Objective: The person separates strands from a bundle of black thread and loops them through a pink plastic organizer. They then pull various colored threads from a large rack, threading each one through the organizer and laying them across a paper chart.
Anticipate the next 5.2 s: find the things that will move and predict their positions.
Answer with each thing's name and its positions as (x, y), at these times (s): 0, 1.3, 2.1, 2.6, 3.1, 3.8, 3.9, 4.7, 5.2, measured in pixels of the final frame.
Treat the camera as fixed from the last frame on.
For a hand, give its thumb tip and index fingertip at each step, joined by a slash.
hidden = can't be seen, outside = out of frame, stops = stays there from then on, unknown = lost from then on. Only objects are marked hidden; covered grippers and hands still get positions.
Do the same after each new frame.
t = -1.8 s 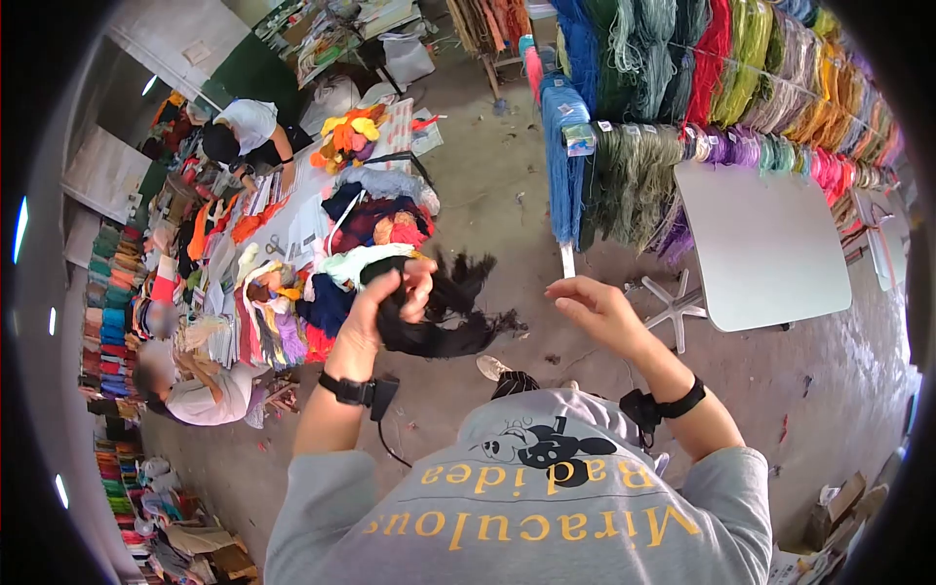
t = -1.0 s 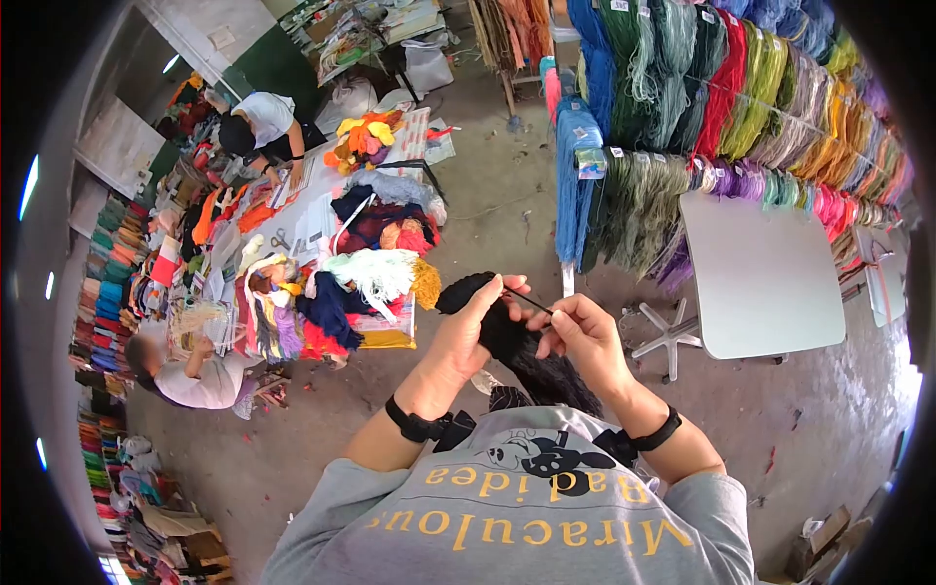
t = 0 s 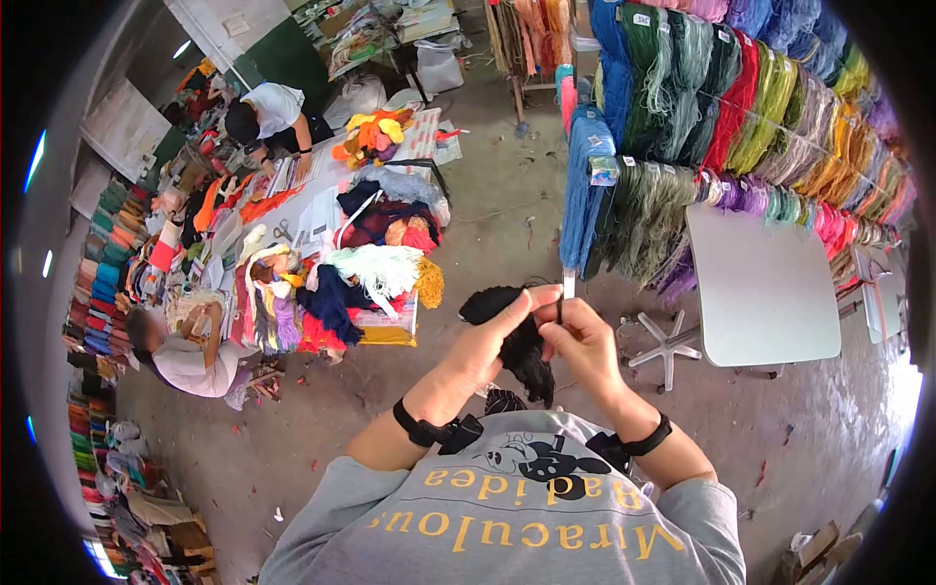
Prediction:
black thread bundle: (515, 336) (531, 325) (505, 310) (516, 328) (523, 327) (522, 315) (525, 318) stops
left hand: (520, 292)/(555, 297) (537, 282)/(570, 298) (515, 269)/(540, 267) (497, 268)/(540, 299) (531, 283)/(554, 287) (533, 270)/(556, 280) (536, 271)/(560, 288) (544, 274)/(568, 278) (535, 264)/(559, 267)
right hand: (548, 324)/(544, 322) (570, 314)/(569, 314) (593, 313)/(587, 326) (628, 291)/(611, 297) (567, 319)/(568, 323) (579, 328)/(573, 340) (564, 354)/(558, 369) (592, 311)/(586, 315) (604, 308)/(594, 319)

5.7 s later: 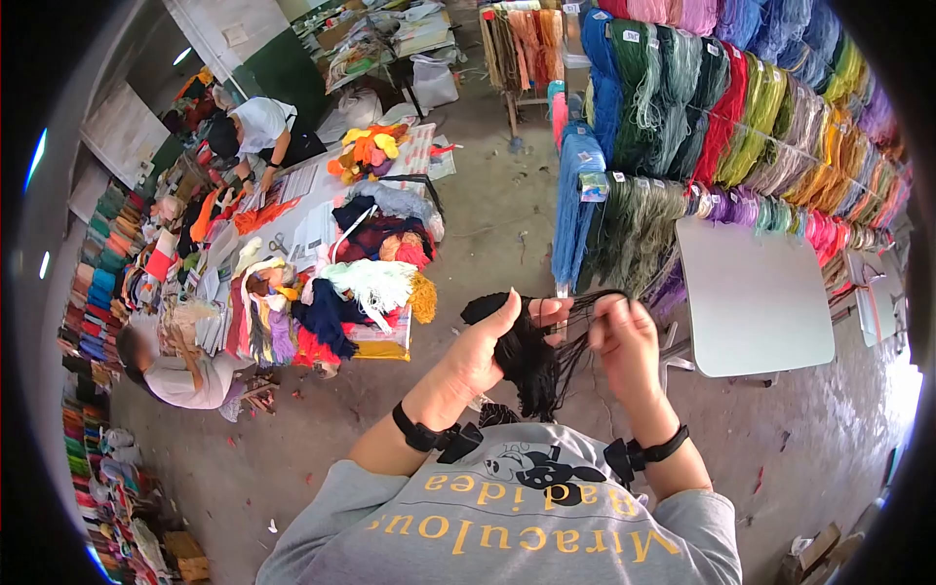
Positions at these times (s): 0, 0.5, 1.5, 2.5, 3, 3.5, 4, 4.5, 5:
black thread bundle: (522, 348) (518, 349) (511, 347) (514, 344) (509, 345) (453, 352) (311, 360) (279, 389) (243, 371)
thin bunch of black strands: hidden hidden hidden hidden hidden (678, 313) (686, 326) (739, 322) (713, 346)
left hand: (511, 286)/(553, 307) (526, 304)/(558, 308) (509, 295)/(532, 296) (514, 291)/(538, 295) (505, 288)/(541, 294) (357, 292)/(354, 314) (225, 336)/(227, 336) (192, 354)/(192, 344) (178, 335)/(212, 271)
right hand: (628, 305)/(608, 310) (559, 338)/(557, 334) (567, 333)/(559, 339) (564, 339)/(557, 346) (575, 344)/(562, 351) (787, 284)/(785, 288) (849, 288)/(843, 275) (868, 286)/(862, 266) (825, 320)/(805, 307)

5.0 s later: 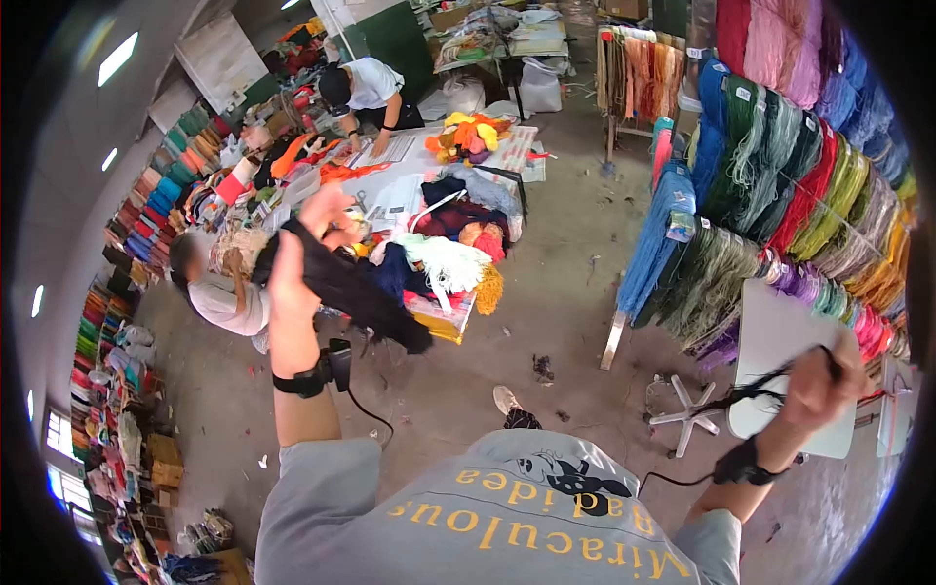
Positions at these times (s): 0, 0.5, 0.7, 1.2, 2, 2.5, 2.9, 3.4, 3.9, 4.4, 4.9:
black thread bundle: (344, 285) (514, 331) (520, 353) (591, 389) (569, 296) (583, 369) (593, 286) (530, 134) (488, 141) hidden hidden
thin bunch of black strands: (760, 388) (625, 369) (662, 372) (663, 362) (682, 362) (685, 353) (685, 341) (650, 300) (638, 356) (740, 505) hidden
left hand: (276, 236)/(328, 189) (535, 338)/(558, 241) (473, 302)/(501, 284) (567, 396)/(598, 360) (594, 282)/(638, 229) (579, 412)/(618, 400) (566, 253)/(575, 239) (498, 96)/(500, 94) (543, 231)/(549, 236) (726, 478)/(710, 485) (781, 540)/(774, 541)
right hand: (856, 387)/(842, 370) (587, 382)/(568, 418) (641, 379)/(625, 421) (642, 357)/(635, 403) (666, 374)/(654, 410) (639, 354)/(638, 365) (657, 324)/(657, 333) (682, 318)/(671, 332) (657, 371)/(652, 381) (758, 539)/(756, 540) unknown

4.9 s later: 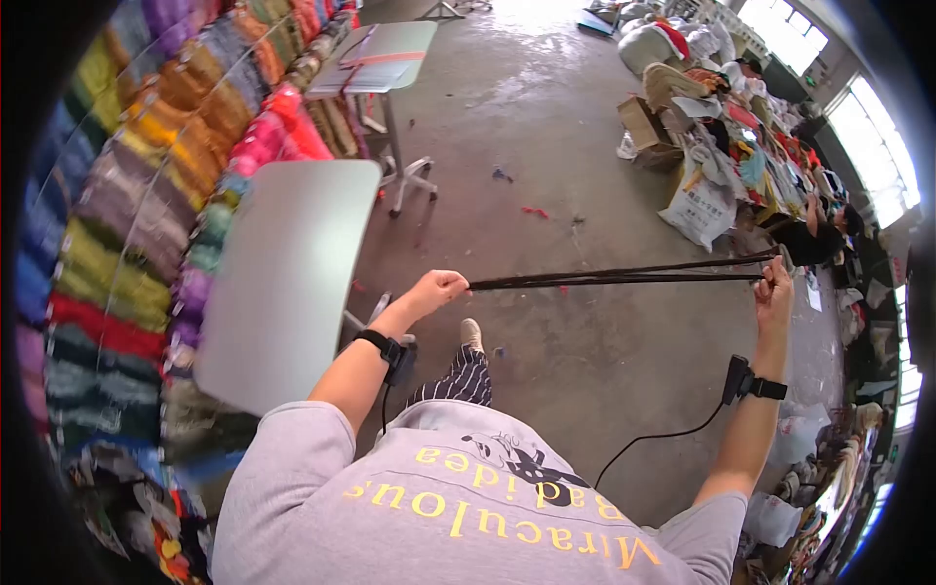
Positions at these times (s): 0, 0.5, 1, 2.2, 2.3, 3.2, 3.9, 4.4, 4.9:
thin bunch of black strands: (622, 275) (664, 148) (530, 38) outside outside (394, 26) (393, 26) (392, 28) (390, 34)
left hand: (467, 284)/(469, 294) (499, 140)/(500, 146) (518, 34)/(520, 40) (381, 44)/(379, 49) (374, 48)/(372, 53) (366, 57)/(367, 58) (364, 56)/(367, 57) (363, 59)/(360, 63) (357, 66)/(362, 70)
right hand: (778, 255)/(773, 265) (710, 95)/(707, 99) (535, 26)/(538, 25) outside outside (367, 51)/(367, 52) (368, 51)/(360, 51) (368, 56)/(362, 54) (370, 60)/(363, 57)

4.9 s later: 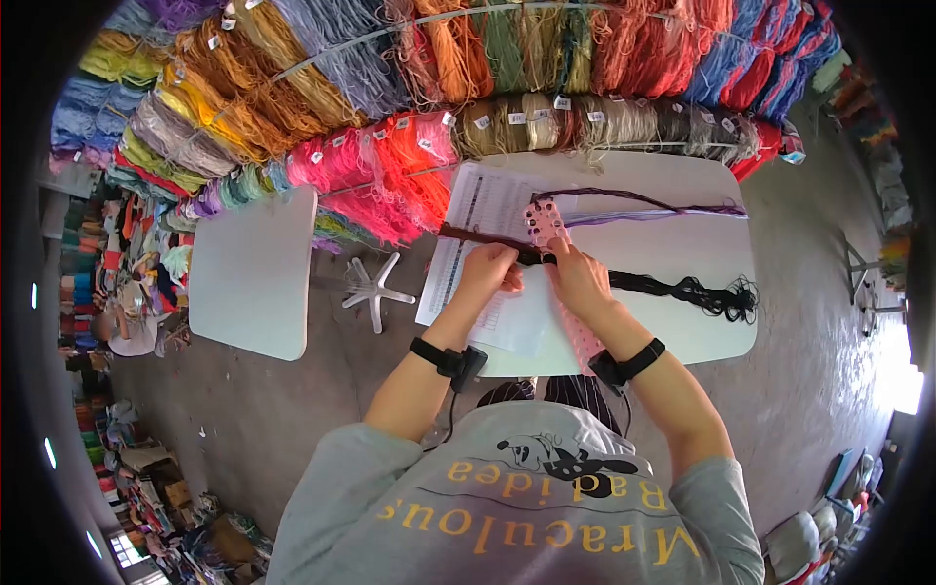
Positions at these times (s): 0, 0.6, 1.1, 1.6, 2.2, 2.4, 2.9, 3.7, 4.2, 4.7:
thin bunch of black strands: (651, 287) (633, 285) (626, 289) (629, 293) (510, 259) (453, 254) (505, 265) (500, 269) (510, 267) (502, 261)
pink plastic thread organizer: (567, 288) (564, 284) (563, 286) (564, 286) (564, 289) (564, 288) (567, 289) (568, 294) (570, 292) (576, 259)
left hand: (514, 250)/(518, 260) (480, 242)/(488, 248) (535, 283)/(549, 249) (548, 279)/(551, 274) (478, 253)/(501, 267) (389, 263)/(409, 267) (533, 275)/(530, 260) (523, 277)/(523, 270) (490, 276)/(483, 266) (483, 344)/(487, 314)
right hand: (551, 266)/(556, 249) (555, 264)/(558, 252) (562, 269)/(563, 254) (553, 277)/(550, 255) (550, 274)/(546, 258) (552, 270)/(549, 254) (574, 260)/(578, 252) (556, 278)/(565, 255) (557, 278)/(565, 256) (591, 302)/(597, 278)

